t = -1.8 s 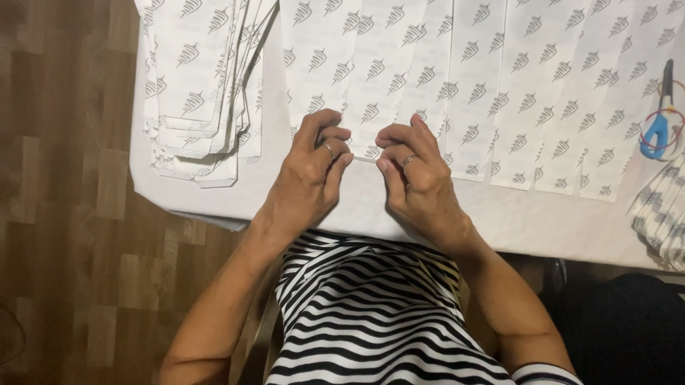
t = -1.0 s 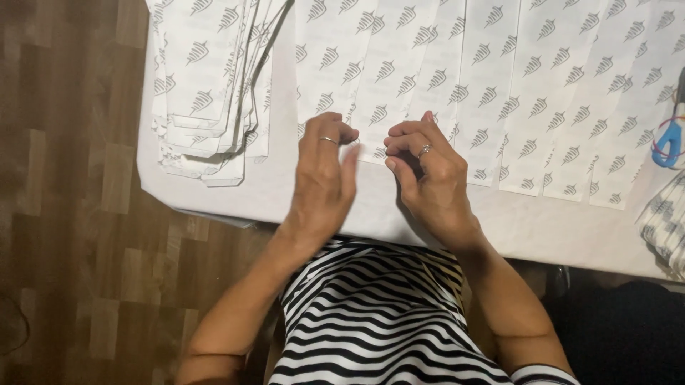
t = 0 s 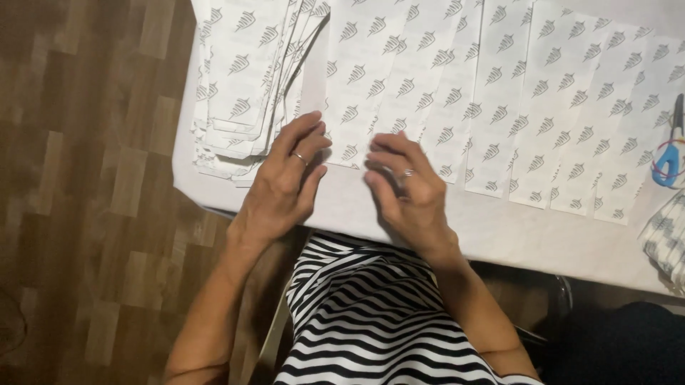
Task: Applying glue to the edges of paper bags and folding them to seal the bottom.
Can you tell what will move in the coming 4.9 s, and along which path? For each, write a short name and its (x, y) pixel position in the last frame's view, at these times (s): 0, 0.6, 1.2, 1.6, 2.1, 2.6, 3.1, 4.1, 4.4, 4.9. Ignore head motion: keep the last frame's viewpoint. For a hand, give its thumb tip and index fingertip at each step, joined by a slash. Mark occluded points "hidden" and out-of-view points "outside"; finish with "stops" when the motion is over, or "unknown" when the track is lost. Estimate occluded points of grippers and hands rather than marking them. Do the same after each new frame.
left hand: (328, 162)/(329, 141) (329, 163)/(326, 162) (330, 149)/(321, 155) (322, 147)/(318, 142) (325, 146)/(319, 129) (332, 146)/(329, 130) (428, 249)/(441, 231) (414, 249)/(410, 245) (421, 244)/(386, 228) (411, 100)/(389, 55)
right hand: (364, 170)/(366, 158) (351, 167)/(355, 165) (353, 153)/(359, 163) (350, 156)/(357, 148) (360, 157)/(360, 147) (368, 155)/(366, 146) (429, 256)/(453, 232) (600, 260)/(616, 252) (629, 199)/(660, 191) (564, 179)/(608, 163)

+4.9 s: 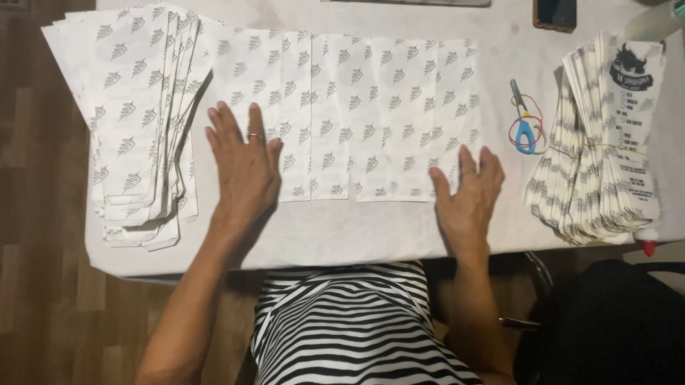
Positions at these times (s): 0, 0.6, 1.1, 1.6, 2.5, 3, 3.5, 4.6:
batch of white printed paper bags: (348, 115) (356, 127) (349, 133) (350, 134) (340, 120) (341, 120) (351, 115) (353, 130)
left hand: (280, 139)/(254, 108) (338, 129)/(299, 107) (343, 139)/(300, 115) (349, 145)/(309, 117) (315, 130)/(333, 109) (332, 135)/(322, 110) (339, 136)/(328, 116) (327, 152)/(307, 123)
right hand: (434, 172)/(463, 150) (373, 161)/(405, 121) (380, 162)/(417, 129) (347, 152)/(369, 127) (408, 136)/(407, 126) (414, 144)/(415, 134) (413, 158)/(420, 143) (413, 172)/(429, 165)

